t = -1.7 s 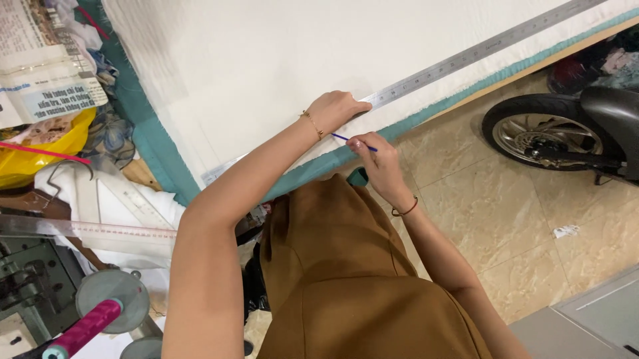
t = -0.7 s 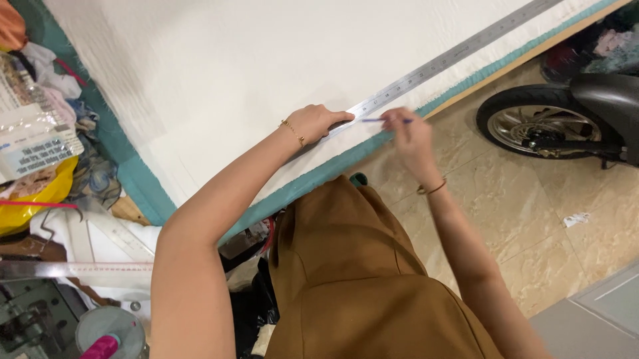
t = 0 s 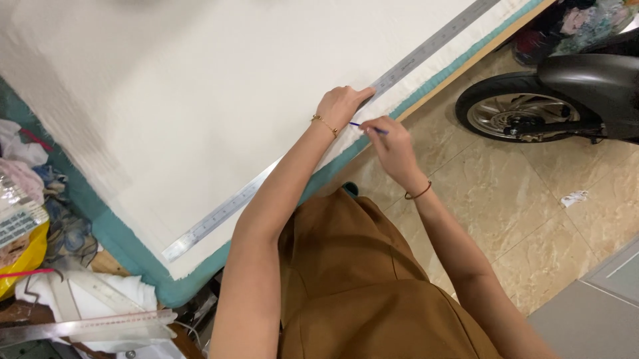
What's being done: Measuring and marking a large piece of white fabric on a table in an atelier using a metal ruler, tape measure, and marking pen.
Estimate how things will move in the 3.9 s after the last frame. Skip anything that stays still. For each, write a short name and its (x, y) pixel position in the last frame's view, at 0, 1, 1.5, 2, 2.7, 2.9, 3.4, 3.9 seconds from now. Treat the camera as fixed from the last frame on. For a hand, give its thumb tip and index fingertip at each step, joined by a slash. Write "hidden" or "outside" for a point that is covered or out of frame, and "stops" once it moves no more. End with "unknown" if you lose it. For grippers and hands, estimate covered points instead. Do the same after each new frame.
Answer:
long metal ruler: (377, 88) (397, 65) outside outside outside outside outside outside
blue marking pen: (369, 128) (453, 45) (489, 14) outside outside outside outside outside
left hand: (356, 99)/(370, 94) (414, 52)/(428, 41) (432, 41)/(434, 38) (475, 9)/(479, 4) outside outside outside (462, 17)/outside
right hand: (366, 131)/(363, 128) (454, 39)/(449, 39) (491, 10)/(484, 10) outside outside outside outside outside

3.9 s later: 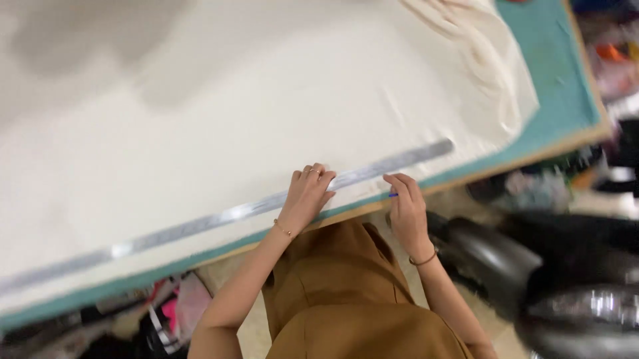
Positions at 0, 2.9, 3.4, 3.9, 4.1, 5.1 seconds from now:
long metal ruler: (225, 217) (487, 19) (511, 41) outside stops
blue marking pen: (393, 194) (536, 46) (551, 68) (489, 166) (475, 194) (590, 98)
right hand: (390, 192)/(384, 179) (526, 44)/(530, 51) (528, 70)/(542, 57) (477, 156)/(486, 150) (467, 184)/(474, 179) (579, 86)/(585, 80)

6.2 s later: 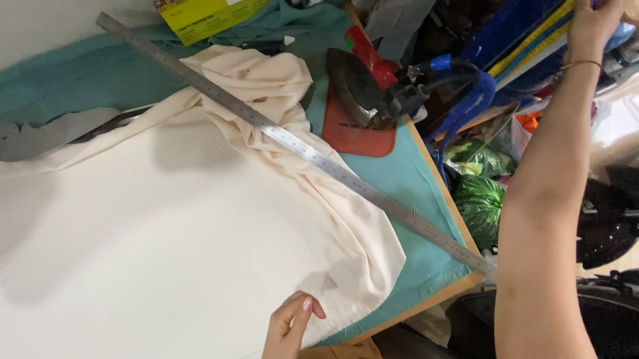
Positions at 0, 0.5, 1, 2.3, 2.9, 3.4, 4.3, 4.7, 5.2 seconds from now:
blue marking pen: (595, 4) (548, 89) (458, 250) (174, 279) outside outside outside outside outside
yellow tape measure: (532, 40) (526, 38) (448, 209) outside outside outside outside outside outside
left hand: (309, 298)/(318, 318) (318, 297)/(325, 310) (305, 314)/(319, 313) outside outside outside outside outside outside
right hand: outside outside (427, 222)/(424, 221) (171, 285)/(168, 280) outside outside outside outside outside

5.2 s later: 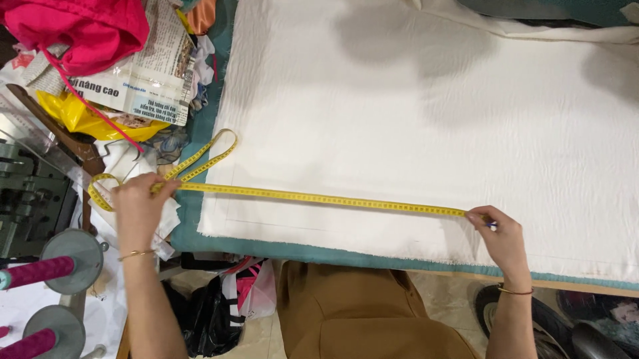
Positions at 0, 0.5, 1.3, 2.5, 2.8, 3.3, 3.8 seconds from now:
blue marking pen: (492, 225) (551, 251) (575, 241) (596, 237) (621, 263) (584, 246) (579, 244)
yellow tape measure: (280, 195) (329, 207) (339, 212) (331, 199) (351, 205) (340, 213) (343, 205)
left hand: (183, 184)/(167, 186) (241, 196)/(229, 198) (231, 208)/(226, 211) (195, 186)/(197, 185) (174, 184)/(176, 178) (190, 189)/(177, 190) (190, 188)/(182, 188)
right hand: (471, 218)/(469, 215) (531, 233)/(531, 235) (570, 235)/(567, 236) (586, 227)/(584, 225) (595, 237)/(590, 235) (571, 238)/(577, 233) (579, 236)/(582, 235)

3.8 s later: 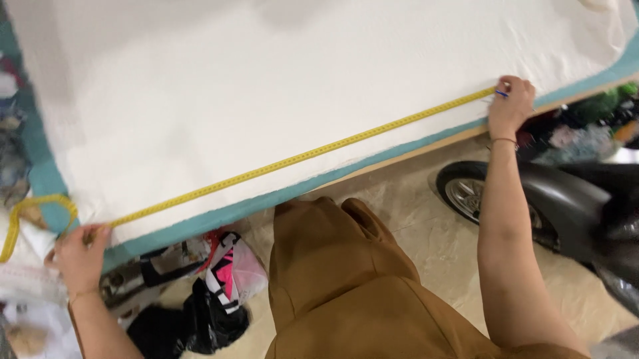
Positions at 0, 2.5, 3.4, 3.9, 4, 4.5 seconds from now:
yellow tape measure: (270, 170) (257, 179) (262, 176) (267, 174) (267, 173) (264, 169)
left hand: (108, 232)/(101, 236) (66, 236)/(59, 237) (132, 256)/(102, 255) (120, 250)/(98, 244) stops
right hand: (498, 86)/(500, 83) (499, 78)/(506, 72) (492, 86)/(507, 76) (491, 81)/(505, 72) stops

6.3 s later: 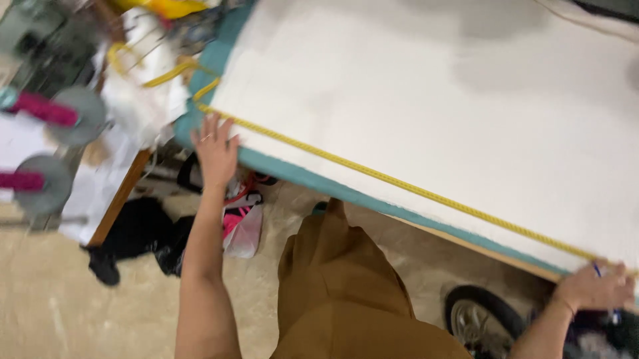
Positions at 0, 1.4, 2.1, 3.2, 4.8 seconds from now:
blue marking pen: (598, 271) (487, 252) (488, 251) (513, 266) (563, 297)
yellow tape measure: (369, 173) (360, 183) (354, 181) (381, 193) (384, 198)
left hand: (237, 135)/(229, 119) (251, 157)/(240, 139) stops
right hand: (601, 270)/(616, 269) (488, 237)/(500, 230) (487, 240)/(495, 234) (518, 253)/(536, 253) (566, 286)/(576, 281)

